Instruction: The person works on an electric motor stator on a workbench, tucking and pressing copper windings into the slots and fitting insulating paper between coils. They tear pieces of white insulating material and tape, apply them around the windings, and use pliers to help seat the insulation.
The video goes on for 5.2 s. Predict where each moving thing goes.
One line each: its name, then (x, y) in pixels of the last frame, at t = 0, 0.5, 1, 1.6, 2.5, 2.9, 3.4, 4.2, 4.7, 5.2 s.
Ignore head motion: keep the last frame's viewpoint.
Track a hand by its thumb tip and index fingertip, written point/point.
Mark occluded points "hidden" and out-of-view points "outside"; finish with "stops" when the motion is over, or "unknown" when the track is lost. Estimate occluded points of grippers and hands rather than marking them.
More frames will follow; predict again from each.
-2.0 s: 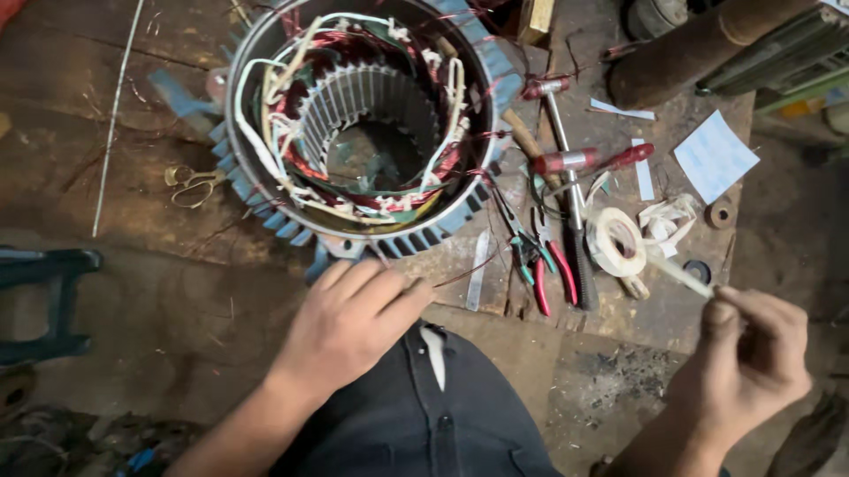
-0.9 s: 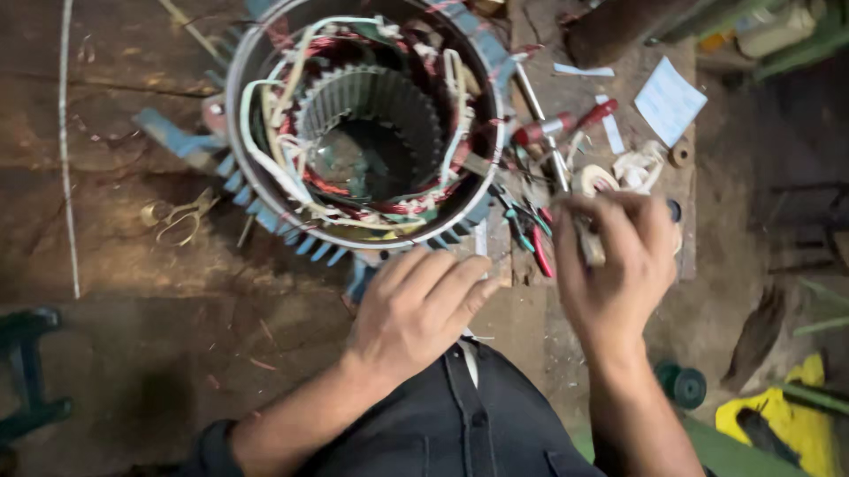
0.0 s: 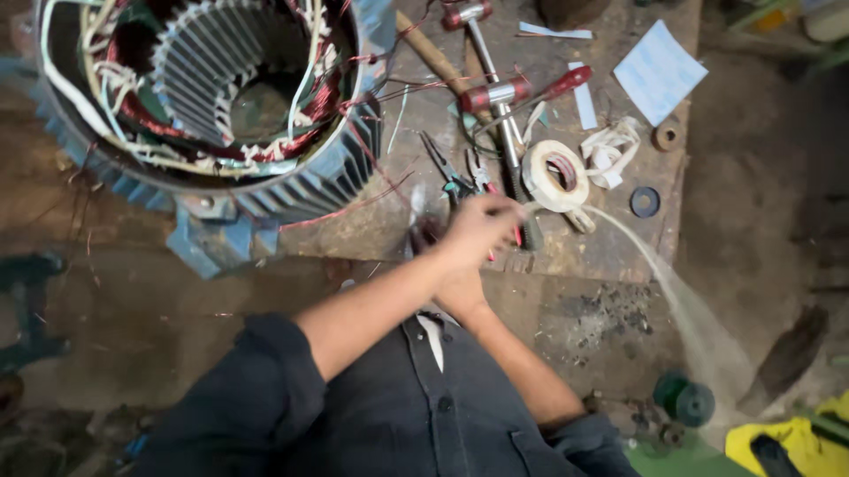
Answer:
long cream insulating sleeve: (624, 232) (473, 139) (471, 141) (474, 139) (485, 124) stops
short cream sleeve piece: hidden hidden hidden hidden (476, 271) (579, 233) (687, 379) (574, 316) (545, 229) (449, 81)
flat steel cutting blade: (418, 205) (431, 265) (428, 221) (416, 226) (460, 221) (422, 226) stops
copper lead wire bundle: (371, 58) hidden hidden hidden hidden hidden (453, 176) (486, 242) (413, 102) (533, 96)
left hand: (529, 207)/(532, 209) (410, 207)/(401, 203) (409, 210)/(402, 208) (404, 209)/(401, 207) (471, 278)/(476, 268) (318, 215)/(347, 157) (406, 178)/(437, 167) (423, 229)/(458, 220) (360, 99)/(389, 67) (363, 61)/(396, 21)
right hand: (420, 267)/(424, 251) (454, 276)/(451, 252) (451, 262)/(440, 219) (452, 263)/(426, 222) (485, 243)/(465, 249) (562, 253)/(547, 246) (615, 312)/(612, 305) (507, 268)/(536, 276) (487, 195)/(507, 187) (402, 74)/(418, 79)

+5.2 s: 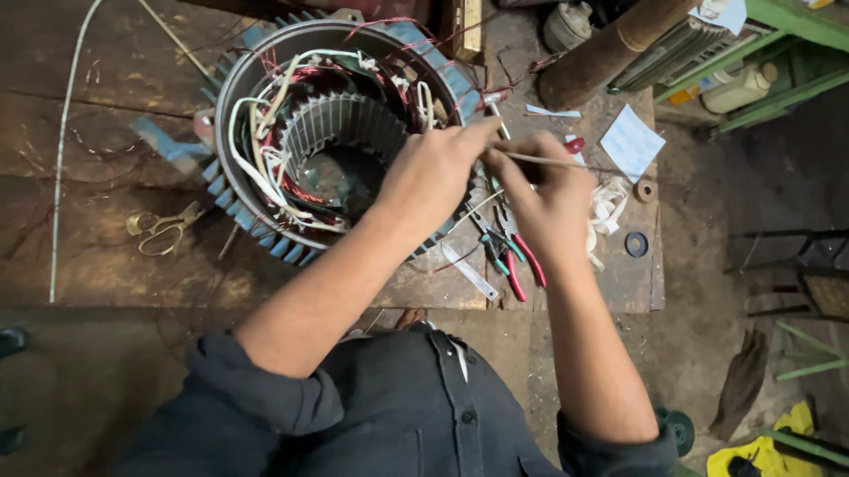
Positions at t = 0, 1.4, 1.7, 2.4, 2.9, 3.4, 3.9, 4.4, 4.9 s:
short cream sleeve piece: (537, 159) (456, 132) stops
short pale green sleeve: hidden hidden hidden hidden (483, 303) (460, 310) (488, 301) (417, 245) (410, 250)
copper lead wire bundle: (597, 168) (556, 131) stops
left hand: (469, 144)/(496, 117) (392, 409)/(395, 394) (458, 431)/(454, 417) (508, 368)/(500, 357) (470, 319)/(466, 309) (439, 327)/(437, 318) (396, 336)/(386, 316) (387, 322)/(387, 308) (386, 326)/(390, 311)
right hand: (497, 153)/(509, 157) (471, 205)/(463, 196) (451, 190)/(446, 176) (452, 195)/(444, 181) (517, 315)/(512, 306) (520, 309)/(521, 298) (524, 306)/(536, 303) (452, 262)/(456, 254) (446, 271)/(444, 254)

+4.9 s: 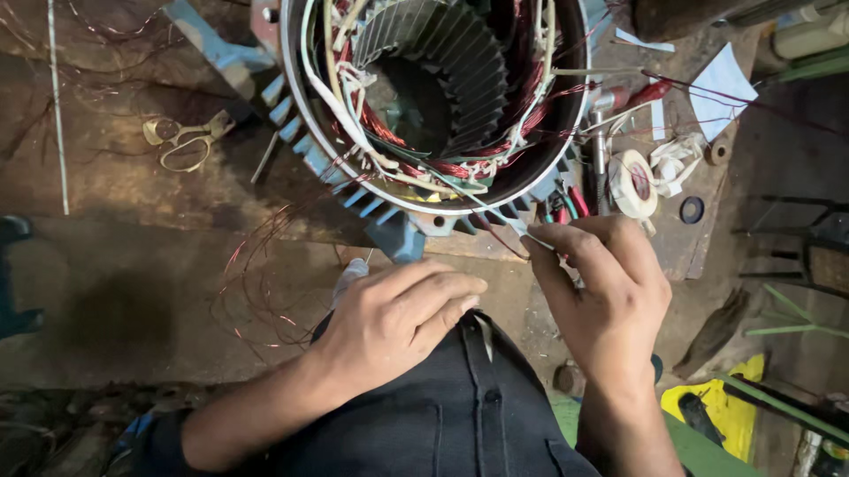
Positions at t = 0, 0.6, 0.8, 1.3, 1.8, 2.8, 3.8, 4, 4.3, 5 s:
short pale green sleeve: (488, 209) (585, 364) (634, 344) (674, 331) (801, 321) (736, 301) (666, 262) (675, 259) (643, 254) (669, 230)
copper lead wire bundle: (504, 242) (504, 242) (504, 242) (577, 270) (687, 301) (673, 284) (604, 253) (588, 239) (572, 235) (565, 216)
left hand: (468, 301)/(474, 286) (519, 351)/(530, 323) (512, 298)/(519, 244) (576, 273)/(586, 261) (672, 307)/(687, 295) (676, 303)/(695, 289) (599, 268)/(619, 256) (570, 243)/(586, 238) (561, 251)/(579, 244) (519, 224)/(552, 218)
right hand: (537, 244)/(544, 228) (554, 369)/(560, 348) (620, 349)/(610, 344) (651, 345)/(620, 338) (718, 314)/(716, 299) (675, 284)/(695, 279) (609, 260)/(617, 256) (635, 256)/(635, 253) (584, 245)/(583, 243) (614, 224)/(610, 223)

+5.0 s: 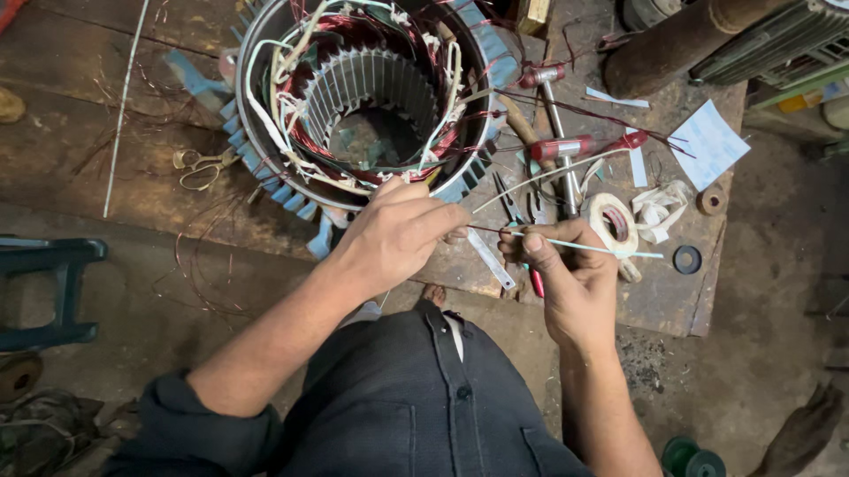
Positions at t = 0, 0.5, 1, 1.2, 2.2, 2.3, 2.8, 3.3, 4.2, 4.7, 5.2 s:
short pale green sleeve: (586, 246) (514, 281) (489, 296) (486, 296) (499, 290) (496, 290) (495, 288) (491, 288) (592, 323) hidden hidden
copper lead wire bundle: (486, 229) (481, 266) (474, 277) (473, 279) (470, 272) (472, 274) (467, 270) hidden hidden hidden hidden
left hand: (435, 230)/(458, 224) (453, 273)/(475, 252) (453, 279)/(464, 266) (453, 277)/(462, 265) (456, 276)/(463, 269) (453, 274)/(466, 263) (453, 275)/(462, 263) (457, 271)/(475, 254) (463, 285)/(470, 252) (329, 413)/(321, 407) (346, 461)/(343, 458)
right hand: (533, 239)/(534, 240) (521, 293)/(530, 269) (497, 315)/(505, 305) (500, 317)/(502, 302) (528, 315)/(526, 300) (522, 317)/(519, 300) (522, 312)/(523, 297) (497, 312)/(507, 282) (596, 334)/(600, 328) (502, 304)/(502, 297) (461, 350)/(463, 343)

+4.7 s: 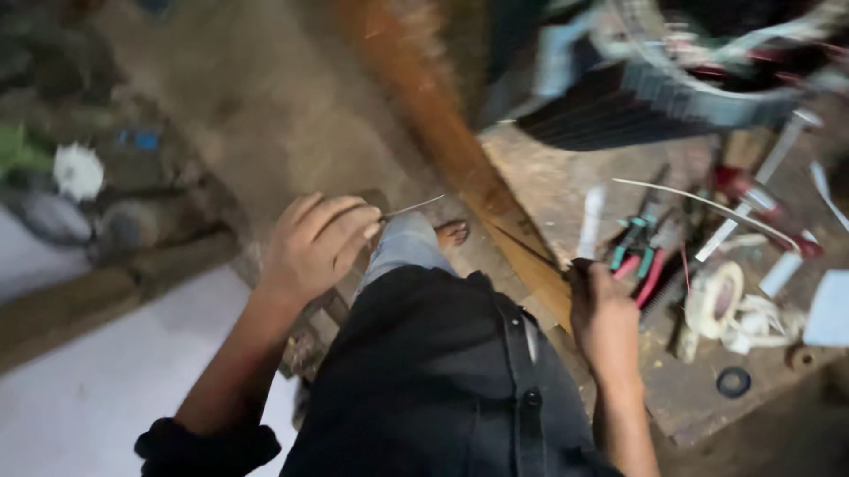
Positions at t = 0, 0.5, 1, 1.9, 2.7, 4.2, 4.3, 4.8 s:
long white insulating sleeve: (414, 205) (414, 205) (414, 205) (380, 214) (381, 158) (618, 212) (617, 205) (542, 322)
left hand: (371, 227)/(370, 214) (310, 289)/(308, 284) (322, 231)/(319, 217) (330, 226)/(328, 221) (393, 262)/(400, 234) (654, 3)/(656, 10) (658, 4)/(661, 12) (611, 300)/(631, 296)
right hand: (573, 277)/(578, 271) (478, 287)/(484, 284) (431, 296)/(434, 295) (442, 276)/(443, 269) (590, 319)/(618, 292) (695, 177)/(706, 160) (690, 187)/(709, 169) (601, 330)/(626, 336)

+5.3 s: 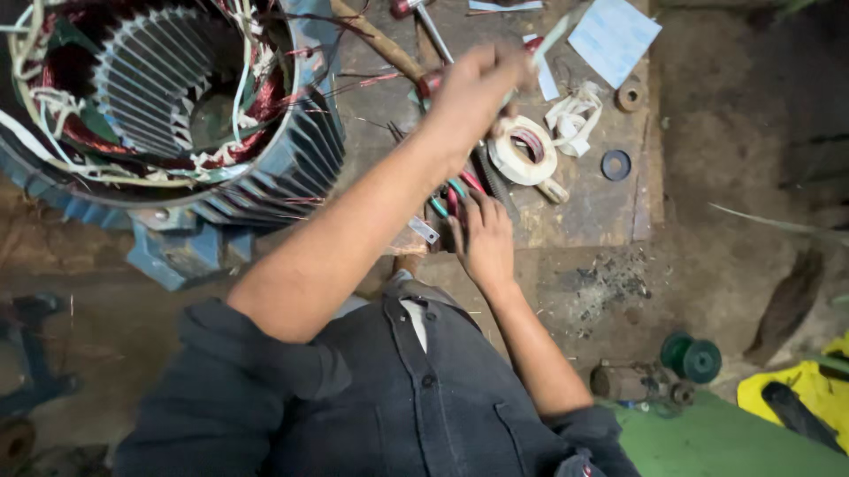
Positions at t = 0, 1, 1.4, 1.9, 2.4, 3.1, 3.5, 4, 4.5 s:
flat steel cutting blade: (421, 228) (398, 208) (394, 209) (401, 214) (405, 202) (405, 210) stops
long white insulating sleeve: (554, 36) (527, 47) (523, 49) (546, 46) stops
short white sleeve piece: hidden hidden hidden hidden hidden (487, 189) (502, 168) (527, 211) (475, 252)
copper lead wire bundle: (305, 200) (305, 200) (305, 200) (305, 200) (305, 200) (305, 200) (305, 200) (217, 206) (156, 176)
left hand: (532, 58)/(536, 68) (392, 188)/(387, 186) (388, 186)/(386, 185) (389, 182)/(383, 178) (416, 224)/(411, 215) (383, 317)/(384, 286) (183, 263)/(181, 203) (218, 217)/(218, 179) (163, 180)/(150, 160)
right hand: (447, 217)/(460, 191) (421, 231)/(400, 191) (419, 233)/(392, 189) (429, 247)/(398, 196) (439, 237)/(438, 220) (492, 189)/(478, 196) (490, 187)/(479, 191) (512, 223)/(498, 226) (460, 263)/(449, 265)

